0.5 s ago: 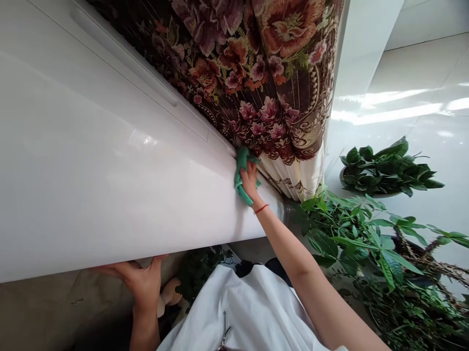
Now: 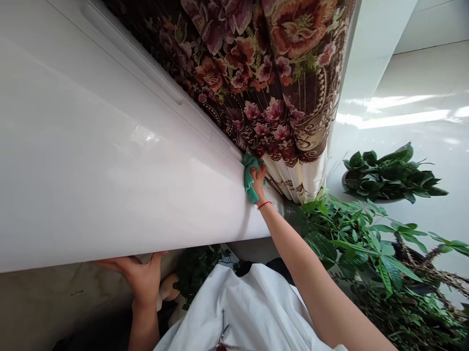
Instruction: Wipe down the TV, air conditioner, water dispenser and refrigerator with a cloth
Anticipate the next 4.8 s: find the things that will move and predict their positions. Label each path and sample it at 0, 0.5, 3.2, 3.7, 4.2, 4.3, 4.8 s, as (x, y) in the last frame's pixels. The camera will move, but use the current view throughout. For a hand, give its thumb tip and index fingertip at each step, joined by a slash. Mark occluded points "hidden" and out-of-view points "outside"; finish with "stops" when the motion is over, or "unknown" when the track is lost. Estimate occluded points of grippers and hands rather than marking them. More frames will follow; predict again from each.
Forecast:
green cleaning cloth: (251, 176) (219, 181) hidden (233, 156) (203, 218) (132, 182) (241, 222)
left hand: (171, 239)/(90, 240) (174, 240)/(95, 245) (202, 293)/(202, 274) (207, 291)/(208, 274) (207, 287)/(208, 267) stops
right hand: (245, 167)/(247, 166) (199, 179)/(202, 156) unknown

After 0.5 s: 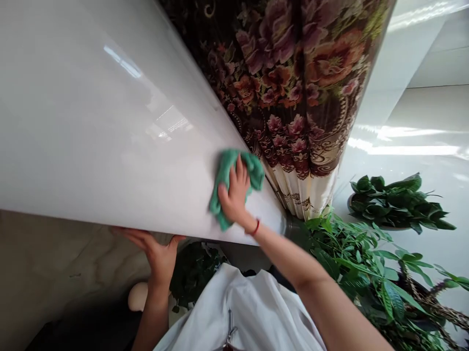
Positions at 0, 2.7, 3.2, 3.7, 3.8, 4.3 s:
green cleaning cloth: (234, 182) hidden (253, 161) (218, 213) (173, 168) (248, 226)
left hand: (186, 231)/(119, 223) (199, 291)/(201, 273) (204, 291)/(206, 275) (205, 286)/(207, 267) stops

